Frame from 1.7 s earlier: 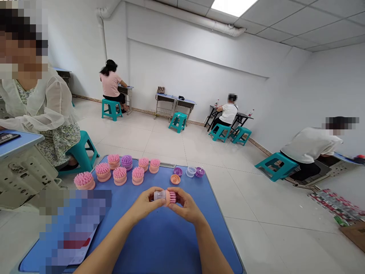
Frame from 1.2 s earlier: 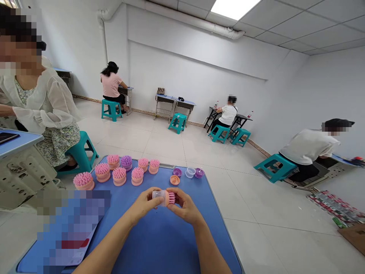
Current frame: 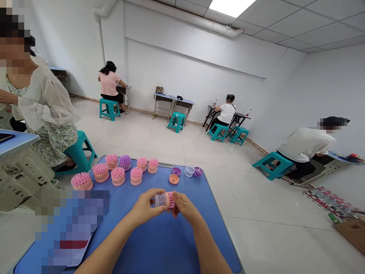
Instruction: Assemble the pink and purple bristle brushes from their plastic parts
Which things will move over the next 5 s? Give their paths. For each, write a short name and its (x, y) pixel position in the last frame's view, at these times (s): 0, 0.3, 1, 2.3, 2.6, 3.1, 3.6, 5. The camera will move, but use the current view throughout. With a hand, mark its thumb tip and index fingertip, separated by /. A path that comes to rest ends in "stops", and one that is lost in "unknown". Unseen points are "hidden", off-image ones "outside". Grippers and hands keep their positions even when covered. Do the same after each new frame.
pink bristle brush head: (170, 200) (170, 200) (169, 196) (168, 198) (168, 192) (154, 175) (185, 174) (167, 179)
clear plastic brush body: (160, 200) (161, 200) (159, 198) (159, 199) (159, 194) (148, 180) (176, 174) (166, 180)
peach-pink plastic cap: (174, 179) (174, 179) (174, 179) (174, 179) (174, 179) (174, 179) (174, 179) (155, 189)
left hand: (166, 207)/(167, 193) (166, 207)/(168, 193) (165, 204)/(167, 192) (162, 206)/(166, 193) (162, 201)/(163, 189) (161, 198)/(166, 199) (162, 194)/(163, 189) (155, 195)/(156, 182)
right hand: (172, 191)/(166, 202) (169, 194)/(167, 200) (169, 201)/(166, 192) (164, 200)/(162, 194) (164, 196)/(165, 186) (150, 180)/(156, 170) (179, 172)/(184, 168) (171, 175)/(166, 178)

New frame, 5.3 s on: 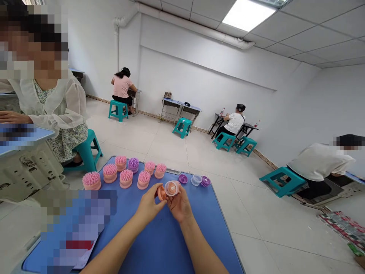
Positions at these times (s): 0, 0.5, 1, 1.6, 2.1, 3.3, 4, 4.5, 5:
pink bristle brush head: (172, 188) (178, 185) (176, 186) (175, 186) (176, 187) (176, 193) (175, 195) (177, 192) (176, 197)
clear plastic brush body: (172, 189) (170, 189) (169, 190) (166, 189) (166, 189) (167, 193) (166, 195) (168, 194) (169, 197)
left hand: (163, 200)/(163, 185) (168, 200)/(165, 185) (168, 202)/(164, 186) (170, 198)/(165, 183) (168, 199)/(165, 182) (169, 196)/(169, 194) (168, 195)/(166, 197) (170, 200)/(167, 189) (168, 204)/(167, 190)
right hand: (177, 183)/(172, 185) (178, 186)/(176, 182) (174, 188)/(173, 183) (173, 190)/(177, 181) (172, 194)/(179, 181) (171, 203)/(173, 188) (168, 207)/(170, 189) (170, 203)/(171, 187) (173, 193)/(170, 191)

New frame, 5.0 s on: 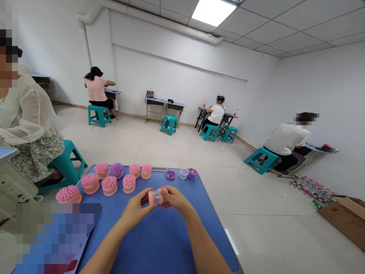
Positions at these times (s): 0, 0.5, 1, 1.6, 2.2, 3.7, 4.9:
pink bristle brush head: (163, 196) (162, 193) (162, 192) (156, 188) (146, 182) stops
clear plastic brush body: (157, 197) (155, 196) (155, 196) (151, 194) (144, 188) stops
peach-pink plastic cap: (151, 198) (150, 197) (150, 197) (149, 196) (143, 190) stops
clear plastic brush body: (183, 174) (183, 174) (183, 174) (183, 174) (183, 174) (183, 172) (165, 186)
purple bristle brush head: (192, 174) (192, 174) (192, 174) (192, 174) (192, 174) (192, 172) (177, 180)
left hand: (155, 204)/(154, 191) (154, 204)/(153, 190) (155, 204)/(153, 190) (152, 201)/(149, 190) (161, 208)/(161, 219) (184, 179)/(178, 164) (175, 192)/(169, 181)
right hand: (158, 192)/(157, 190) (157, 198)/(156, 187) (157, 200)/(157, 188) (152, 193)/(157, 181) (143, 188)/(147, 174) (191, 178)/(196, 165) (177, 185)/(176, 173)

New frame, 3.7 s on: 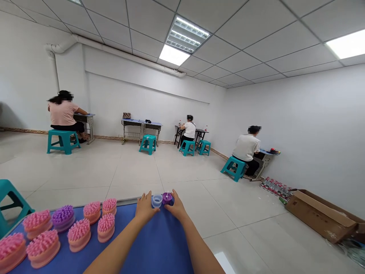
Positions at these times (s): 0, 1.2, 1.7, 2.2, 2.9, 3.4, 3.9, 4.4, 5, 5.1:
clear plastic brush body: (157, 201) (130, 228) (130, 231) (131, 236) (130, 238) stops
purple bristle brush head: (168, 199) (143, 216) (145, 226) (143, 229) (140, 233) stops
left hand: (157, 210)/(151, 192) (140, 235)/(136, 219) (137, 238)/(132, 222) (139, 241)/(134, 225) (139, 243)/(135, 235) (139, 251)/(138, 229) stops
right hand: (166, 206)/(171, 189) (141, 225)/(143, 206) (143, 239)/(142, 216) (142, 240)/(140, 222) (140, 247)/(137, 228) (137, 237)/(138, 234) (140, 229)/(138, 232) (140, 228)/(139, 233) (138, 240)/(137, 225) (137, 241)/(137, 228)

